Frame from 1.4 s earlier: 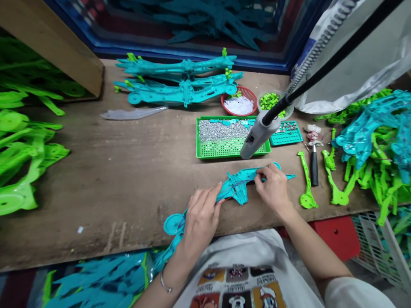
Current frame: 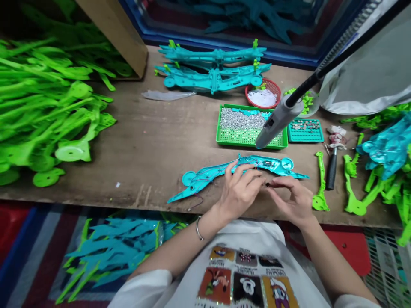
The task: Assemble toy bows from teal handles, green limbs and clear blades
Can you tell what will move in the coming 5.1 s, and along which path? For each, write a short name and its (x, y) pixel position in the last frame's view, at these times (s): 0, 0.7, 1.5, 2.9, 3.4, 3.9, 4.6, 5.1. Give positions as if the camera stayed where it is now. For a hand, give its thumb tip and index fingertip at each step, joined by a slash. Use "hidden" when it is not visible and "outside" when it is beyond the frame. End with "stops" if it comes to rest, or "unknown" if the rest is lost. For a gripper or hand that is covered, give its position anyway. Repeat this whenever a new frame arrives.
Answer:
teal bow handle with wires: (236, 167) (242, 167) (239, 167) (243, 168) (240, 170) (228, 171) (241, 168) (241, 169)
left hand: (262, 183)/(266, 182) (264, 185)/(264, 188) (211, 200)/(184, 169) (194, 180)/(193, 179) (198, 181)/(200, 180) (217, 185)/(221, 180) (235, 173)/(236, 167) (226, 179)/(227, 179)
right hand: (270, 190)/(273, 182) (272, 191)/(273, 182) (218, 179)/(214, 174) (349, 180)/(348, 180) (322, 173)/(348, 162) (234, 186)/(224, 171) (263, 166)/(262, 168) (265, 166)/(266, 170)

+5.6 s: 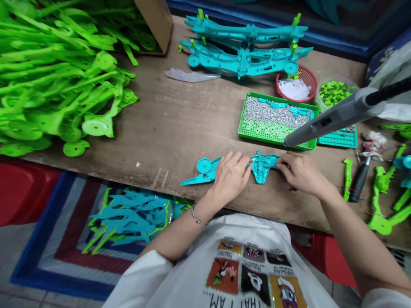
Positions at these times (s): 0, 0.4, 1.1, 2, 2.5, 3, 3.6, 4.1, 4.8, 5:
left hand: (250, 166)/(250, 165) (249, 167)/(252, 167) (246, 173)/(246, 173) (245, 159)/(248, 160) (235, 164)/(238, 165) (236, 167)/(240, 167) (218, 162)/(223, 159) (190, 154)/(190, 151) (192, 153)/(190, 150) (193, 152)/(192, 150)
right hand: (278, 164)/(278, 166) (275, 164)/(273, 166) (274, 164)/(272, 165) (265, 173)/(262, 164) (269, 167)/(268, 160) (266, 170)/(262, 157) (274, 164)/(267, 160) (292, 185)/(293, 185) (282, 196)/(280, 195) (282, 197)/(279, 194)

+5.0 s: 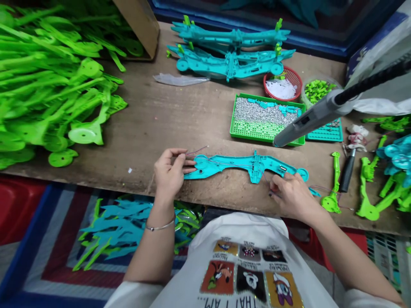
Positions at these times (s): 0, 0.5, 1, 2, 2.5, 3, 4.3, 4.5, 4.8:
teal bow handle with wires: (256, 165) (255, 166) (254, 166) (266, 171) (255, 168) (266, 169) (276, 171) stops
green bow limb: (100, 118) (100, 118) (100, 118) (100, 118) (100, 118) (112, 117) (213, 153) (214, 153) (211, 155)
left hand: (187, 154)/(185, 152) (180, 153)/(178, 150) (178, 153)/(175, 151) (197, 161)/(199, 160) (161, 140)/(157, 134) (126, 122)/(115, 114) (214, 153)/(203, 133) (214, 154)/(210, 137) (227, 180)/(224, 154)
right hand: (276, 192)/(273, 190) (278, 185)/(272, 179) (268, 190)/(268, 189) (279, 186)/(273, 162) (228, 158)/(228, 155) (250, 151)/(250, 149) (257, 164)/(255, 162) stops

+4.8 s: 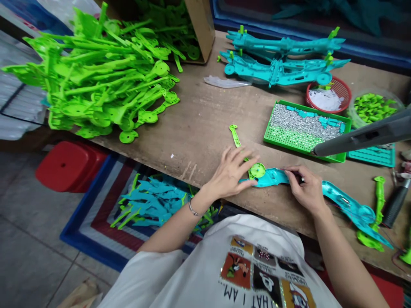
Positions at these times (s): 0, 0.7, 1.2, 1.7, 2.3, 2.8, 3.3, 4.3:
green bow limb: (243, 155) (237, 158) (238, 158) (238, 158) (237, 158) stops
left hand: (255, 182)/(257, 156) (249, 170)/(248, 169) (245, 168)/(245, 165) (235, 166)/(233, 155) (236, 164)/(233, 154) (243, 164)/(238, 156) stops
right hand: (287, 173)/(285, 171) (255, 169)/(253, 162) (248, 163)/(250, 164) (247, 160)/(248, 163) (245, 162)/(245, 164) (244, 164)/(246, 167) (247, 166)/(243, 166) (242, 174)/(237, 165)

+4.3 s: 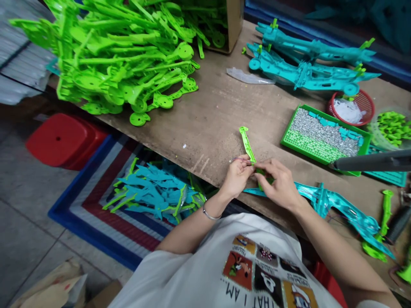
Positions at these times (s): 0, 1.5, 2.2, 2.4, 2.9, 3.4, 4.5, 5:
left hand: (260, 167)/(254, 158) (254, 161)/(250, 149) (254, 158)/(248, 152) (254, 158)/(250, 150) stops
right hand: (258, 174)/(254, 165) (251, 153)/(247, 154) (242, 149)/(234, 147) (247, 147)/(237, 148) (249, 144)/(241, 143) (251, 145)/(244, 140) (249, 144)/(245, 136) (251, 151)/(245, 143)

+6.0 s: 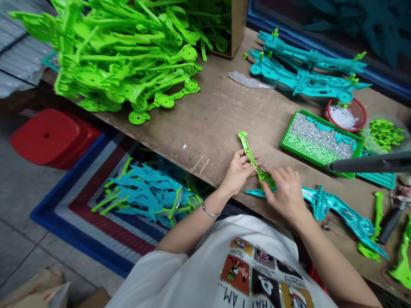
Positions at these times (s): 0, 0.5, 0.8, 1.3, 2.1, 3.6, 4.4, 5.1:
left hand: (260, 166)/(250, 153) (262, 169)/(250, 153) (262, 170)/(249, 152) (262, 170)/(247, 150) (263, 171)/(247, 149) (268, 194)/(278, 181) (276, 200)/(282, 185) (274, 199)/(283, 184)
right hand: (264, 181)/(264, 169) (265, 183)/(259, 178) (275, 187)/(274, 184) (273, 188)/(271, 184) (269, 178)/(269, 181) (284, 184)/(283, 186) (293, 188)/(286, 187) (305, 190)/(298, 187)

